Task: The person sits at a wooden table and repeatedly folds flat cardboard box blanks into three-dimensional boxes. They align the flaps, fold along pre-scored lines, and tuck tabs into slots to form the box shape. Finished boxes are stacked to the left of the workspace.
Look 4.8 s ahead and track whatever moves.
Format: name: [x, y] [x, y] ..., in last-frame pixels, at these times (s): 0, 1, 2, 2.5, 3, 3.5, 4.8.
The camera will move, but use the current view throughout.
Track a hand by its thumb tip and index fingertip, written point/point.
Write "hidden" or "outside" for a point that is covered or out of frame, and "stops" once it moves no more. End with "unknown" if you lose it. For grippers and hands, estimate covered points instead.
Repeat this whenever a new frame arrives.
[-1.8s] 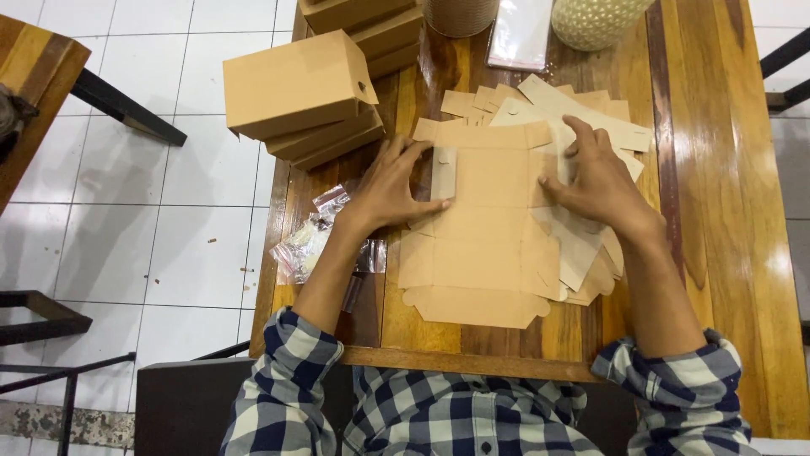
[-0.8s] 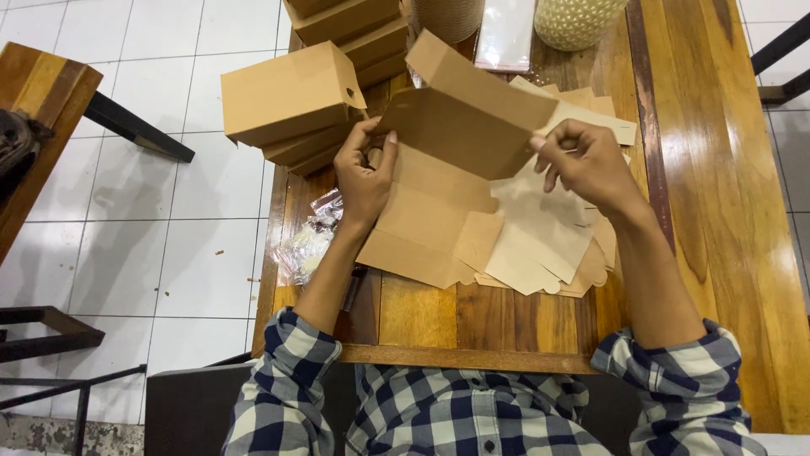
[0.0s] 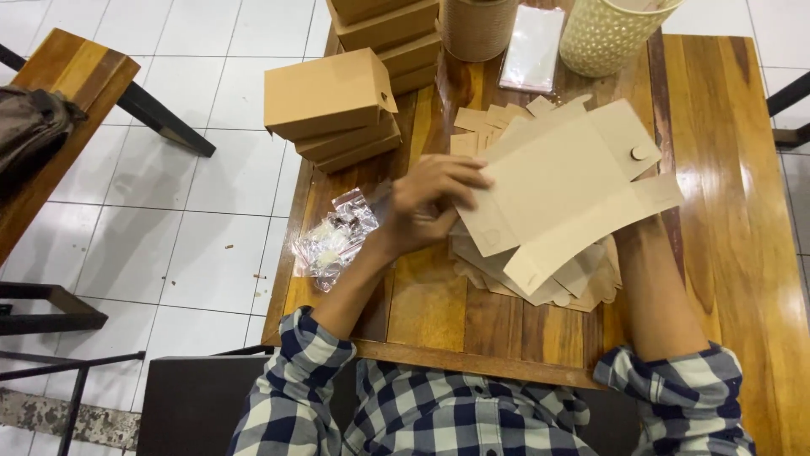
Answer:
flat die-cut cardboard box blank: [557, 190] [522, 209] [517, 207] [516, 207] [516, 207] [517, 207] [504, 212]
left hand: [475, 198]/[472, 212] [502, 230]/[503, 194] [542, 260]/[539, 202] [542, 259]/[539, 201] [541, 259]/[538, 203] [543, 258]/[539, 202] [444, 207]/[447, 193]
right hand: [574, 149]/[556, 162] [570, 174]/[566, 188] [552, 210]/[552, 145] [545, 201]/[547, 147] [555, 217]/[546, 148] [544, 195]/[545, 153] [515, 203]/[478, 167]

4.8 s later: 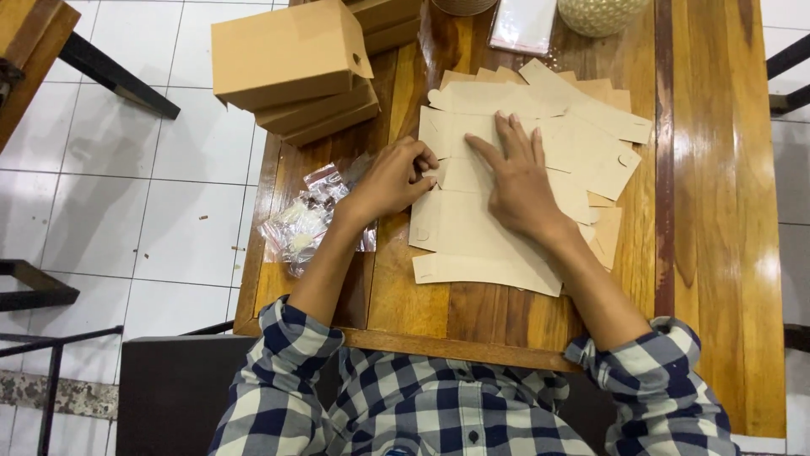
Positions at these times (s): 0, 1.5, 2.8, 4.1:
left hand: [428, 182]/[433, 166] [446, 164]/[446, 145] [447, 177]/[448, 153] [446, 182]/[449, 157]
right hand: [505, 177]/[466, 137] [503, 173]/[465, 173] stops

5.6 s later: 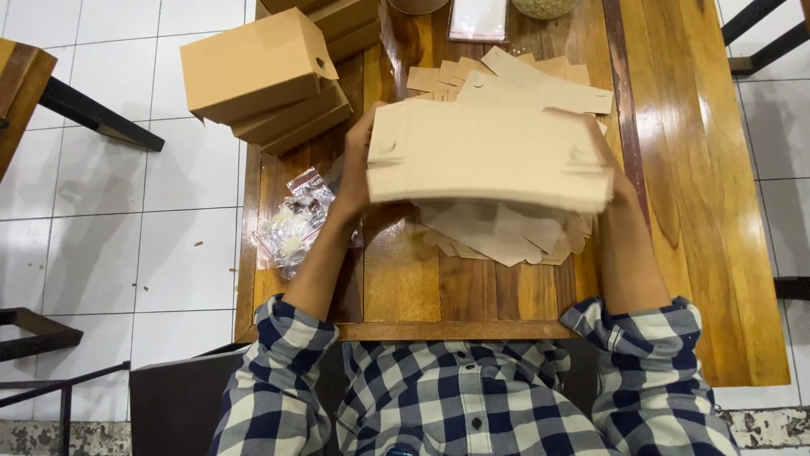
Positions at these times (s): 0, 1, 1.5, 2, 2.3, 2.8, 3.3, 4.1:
flat die-cut cardboard box blank: [487, 152] [457, 134] [458, 142] stops
left hand: [414, 138]/[404, 128] [411, 150]/[405, 130] [416, 161]/[413, 123] [471, 186]/[464, 139] [495, 204]/[485, 142] stops
right hand: [541, 151]/[531, 143] [494, 139]/[509, 123] [492, 150]/[493, 138] [496, 152]/[495, 140] [494, 154]/[492, 139] [501, 146]/[500, 120] [499, 158]/[499, 121] [500, 154]/[500, 117]

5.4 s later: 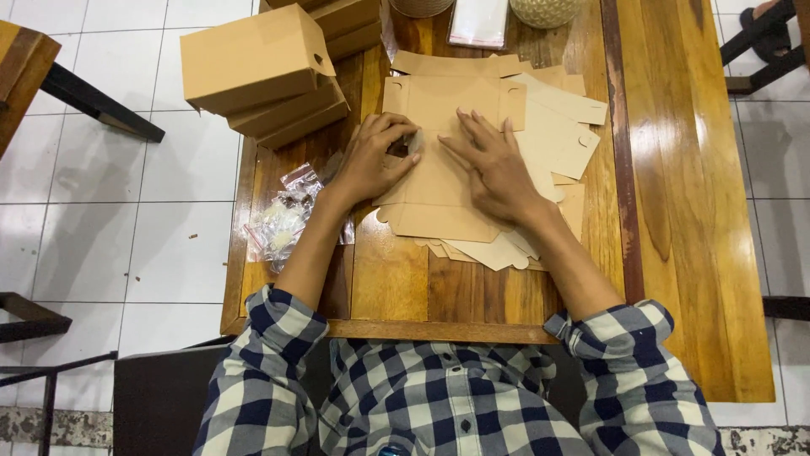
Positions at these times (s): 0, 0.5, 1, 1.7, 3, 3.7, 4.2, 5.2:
flat die-cut cardboard box blank: [449, 148] [446, 154] [447, 153] [449, 148] [451, 149] [454, 148] [451, 150] [469, 156]
left hand: [418, 157]/[418, 132] [411, 159]/[421, 143] [408, 166]/[411, 118] [406, 150]/[410, 110] [411, 140]/[415, 116] [411, 155]/[416, 127] [403, 149]/[413, 133] [404, 135]/[402, 121]
right hand: [473, 162]/[440, 143] [443, 179]/[424, 158] [441, 179]/[424, 158] [441, 176]/[423, 156] [448, 168]/[431, 150] [447, 168]/[430, 150] [501, 156]/[469, 129] [523, 133]/[522, 121]

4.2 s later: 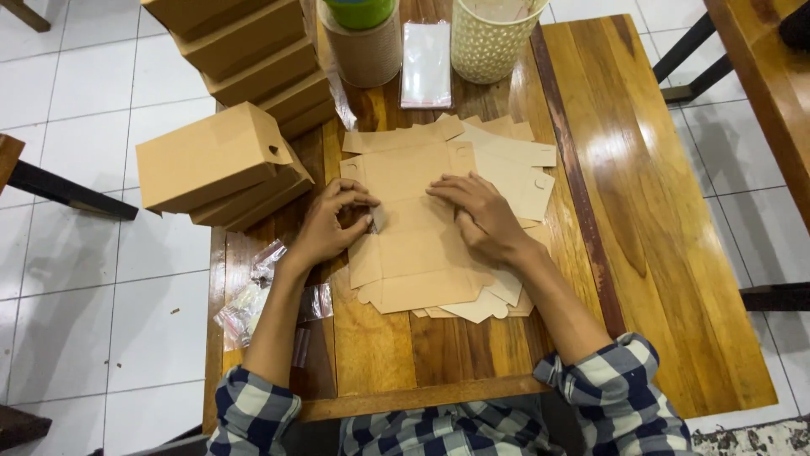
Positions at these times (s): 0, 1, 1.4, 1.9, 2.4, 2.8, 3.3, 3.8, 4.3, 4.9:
flat die-cut cardboard box blank: [415, 215] [430, 223] [417, 218] [400, 254] [403, 253] [407, 257] [406, 255] [408, 255] [419, 257] [425, 259]
left hand: [368, 219]/[376, 203] [366, 211]/[361, 199] [361, 209]/[349, 186] [376, 243]/[351, 207] [424, 247]/[415, 197] [434, 264]/[428, 216] [437, 263]/[428, 212] [438, 266]/[430, 213] [439, 272]/[428, 216] [389, 222]/[386, 193]
right hand: [463, 216]/[428, 194] [478, 196]/[474, 185] [463, 203]/[460, 191] [461, 238]/[461, 199] [440, 225]/[433, 201] [439, 213]/[451, 153] [438, 208]/[449, 147] [439, 232]/[449, 148] [440, 199]/[449, 151] [441, 228]/[442, 160]

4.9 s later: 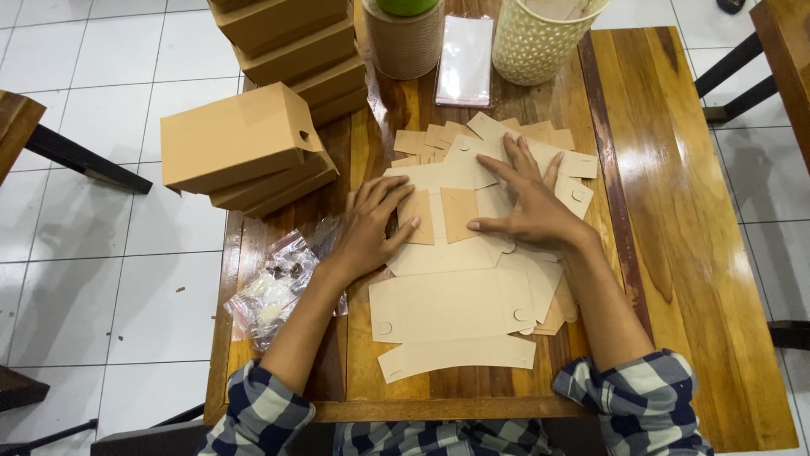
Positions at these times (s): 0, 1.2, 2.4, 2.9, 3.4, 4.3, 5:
flat die-cut cardboard box blank: [449, 263] [461, 277] [462, 278] [460, 282] [460, 292] [496, 253] [445, 263]
left hand: [415, 221]/[413, 191] [417, 260]/[420, 198] [407, 232]/[418, 199] [416, 262]/[420, 213] [410, 243]/[414, 218] [376, 195]/[412, 183] [396, 211]/[368, 168]
right hand: [469, 232]/[476, 161] [462, 225]/[420, 219] [461, 225]/[421, 219] [441, 225]/[433, 216] [419, 245]/[441, 222] [493, 210]/[475, 199] [492, 196]/[510, 204]

